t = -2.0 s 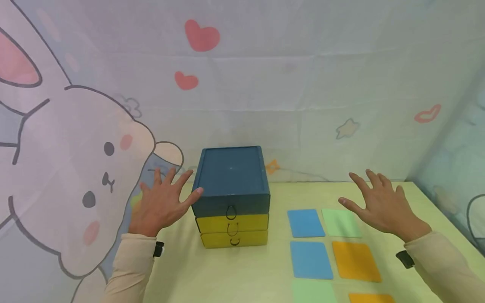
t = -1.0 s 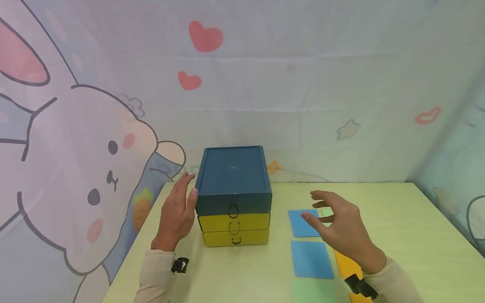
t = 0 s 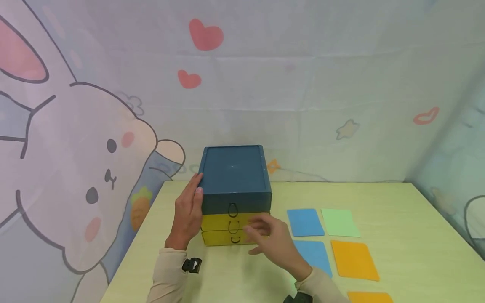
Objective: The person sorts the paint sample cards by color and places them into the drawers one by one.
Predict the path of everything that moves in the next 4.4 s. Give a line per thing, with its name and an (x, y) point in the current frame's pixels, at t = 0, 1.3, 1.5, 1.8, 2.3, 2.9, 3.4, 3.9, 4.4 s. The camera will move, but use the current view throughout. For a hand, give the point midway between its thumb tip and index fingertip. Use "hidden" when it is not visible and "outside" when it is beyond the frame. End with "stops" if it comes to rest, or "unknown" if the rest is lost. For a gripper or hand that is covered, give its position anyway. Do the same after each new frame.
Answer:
dark blue drawer: (233, 203) (232, 209) (231, 215) (231, 224) (231, 239) (230, 253) stops
left hand: (203, 179) (193, 178) stops
right hand: (242, 219) (228, 214) (227, 221) (227, 232) (228, 247) (226, 266) (228, 272) (247, 292) (265, 270)

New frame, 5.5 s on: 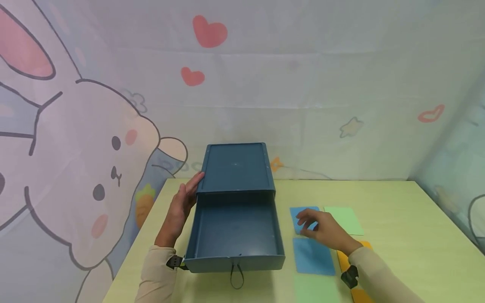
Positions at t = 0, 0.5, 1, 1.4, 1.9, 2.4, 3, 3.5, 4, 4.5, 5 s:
blue sample card: (304, 218) (304, 218) (306, 221) (307, 220) (308, 219) (309, 217) (309, 230) (302, 229) (285, 223) (252, 219) (239, 223)
right hand: (293, 222) (297, 217) (299, 218) (301, 219) (301, 217) (302, 217) (302, 229) (296, 232) (285, 230) (256, 227) (241, 228)

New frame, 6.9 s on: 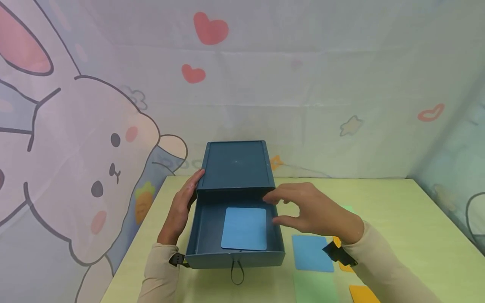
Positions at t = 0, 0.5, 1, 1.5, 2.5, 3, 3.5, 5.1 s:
blue sample card: (312, 253) (312, 253) (312, 253) (313, 253) (313, 252) (312, 252) (311, 249) (311, 226)
right hand: (265, 211) (295, 224) (309, 240) (309, 251) (309, 246) (307, 245) (306, 243) (311, 228)

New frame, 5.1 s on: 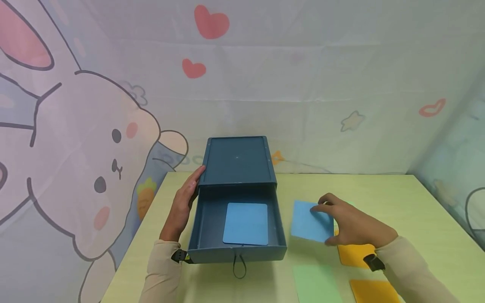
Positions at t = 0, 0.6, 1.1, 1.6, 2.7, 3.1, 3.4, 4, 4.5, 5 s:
dark blue drawer: (237, 248) (237, 248) (237, 248) (237, 248) (237, 248) (237, 248) (237, 248) (239, 245) (238, 239) (240, 219)
blue sample card: (312, 221) (320, 201) (298, 196) (255, 209) (240, 221) stops
right hand: (311, 223) (321, 204) (302, 203) (264, 212) (246, 222) (247, 202) (252, 243) (238, 260) (238, 253) (240, 229)

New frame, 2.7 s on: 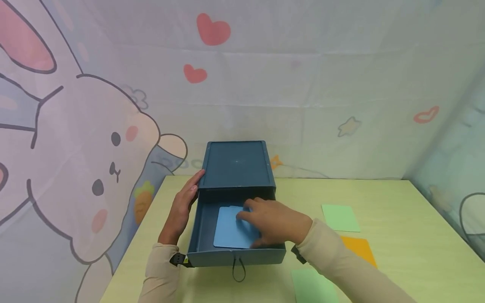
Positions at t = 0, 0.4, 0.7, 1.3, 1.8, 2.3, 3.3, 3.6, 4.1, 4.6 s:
dark blue drawer: (236, 252) (236, 252) (236, 252) (236, 251) (235, 245) (238, 224) (237, 198) stops
right hand: (244, 228) (245, 209) (249, 251) (235, 267) (234, 260) (237, 235) (234, 208) (234, 209) (238, 224) (233, 221)

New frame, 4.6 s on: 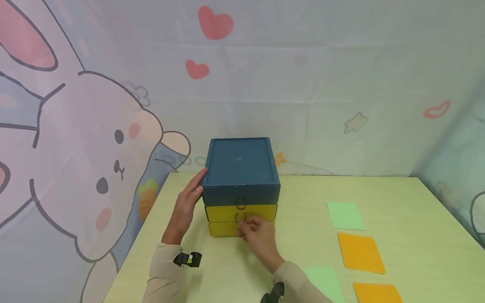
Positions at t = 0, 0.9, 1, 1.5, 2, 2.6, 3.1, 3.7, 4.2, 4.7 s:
yellow drawer: (241, 214) (241, 228) (241, 230) (240, 239) (240, 241) (240, 247) stops
right hand: (238, 219) (238, 237) (238, 239) (238, 253) (238, 261) (238, 272) (244, 289) (298, 283) (301, 281) (302, 279)

